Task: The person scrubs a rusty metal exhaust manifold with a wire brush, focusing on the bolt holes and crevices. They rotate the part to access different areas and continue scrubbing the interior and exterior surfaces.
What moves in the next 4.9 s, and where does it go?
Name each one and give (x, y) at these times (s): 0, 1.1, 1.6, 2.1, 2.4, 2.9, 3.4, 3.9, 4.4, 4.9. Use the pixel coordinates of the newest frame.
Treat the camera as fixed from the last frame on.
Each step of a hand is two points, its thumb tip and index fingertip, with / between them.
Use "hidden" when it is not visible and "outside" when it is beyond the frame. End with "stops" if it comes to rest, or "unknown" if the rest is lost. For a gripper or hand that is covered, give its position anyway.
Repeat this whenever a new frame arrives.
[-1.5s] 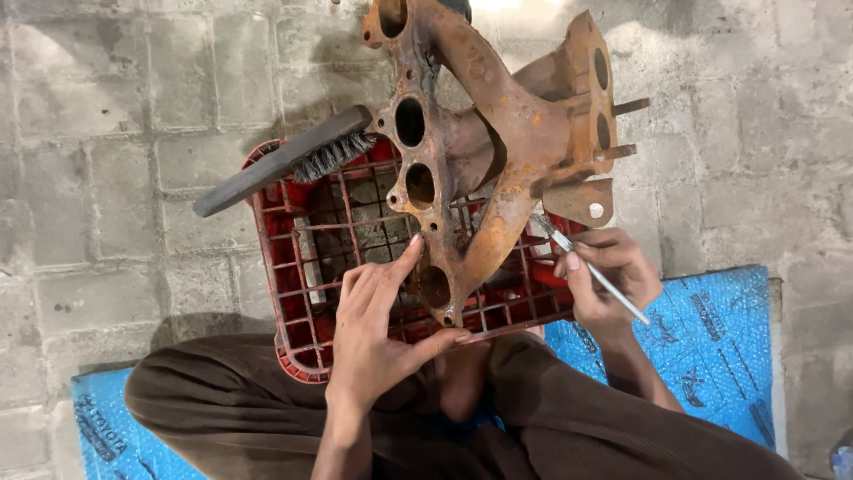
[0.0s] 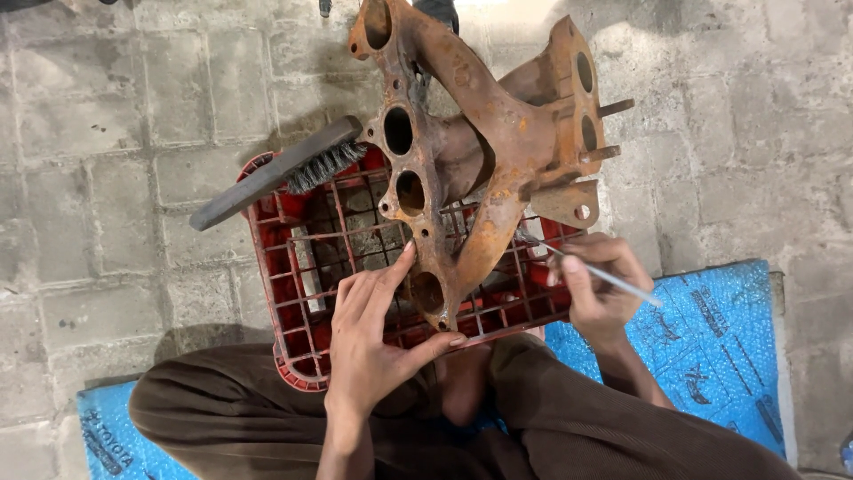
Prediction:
small silver-handled brush: (589, 269) (570, 285) (613, 268) (576, 293) (565, 302) (558, 304) (562, 309) (559, 320) stops
right hand: (571, 254)/(573, 258) (555, 270)/(563, 262) (599, 257)/(586, 249) (555, 275)/(553, 275) (548, 285)/(547, 289) (532, 290)/(532, 285) (530, 299)/(531, 298) (529, 310)/(530, 306) (530, 307)/(530, 307) (529, 315)/(532, 312)

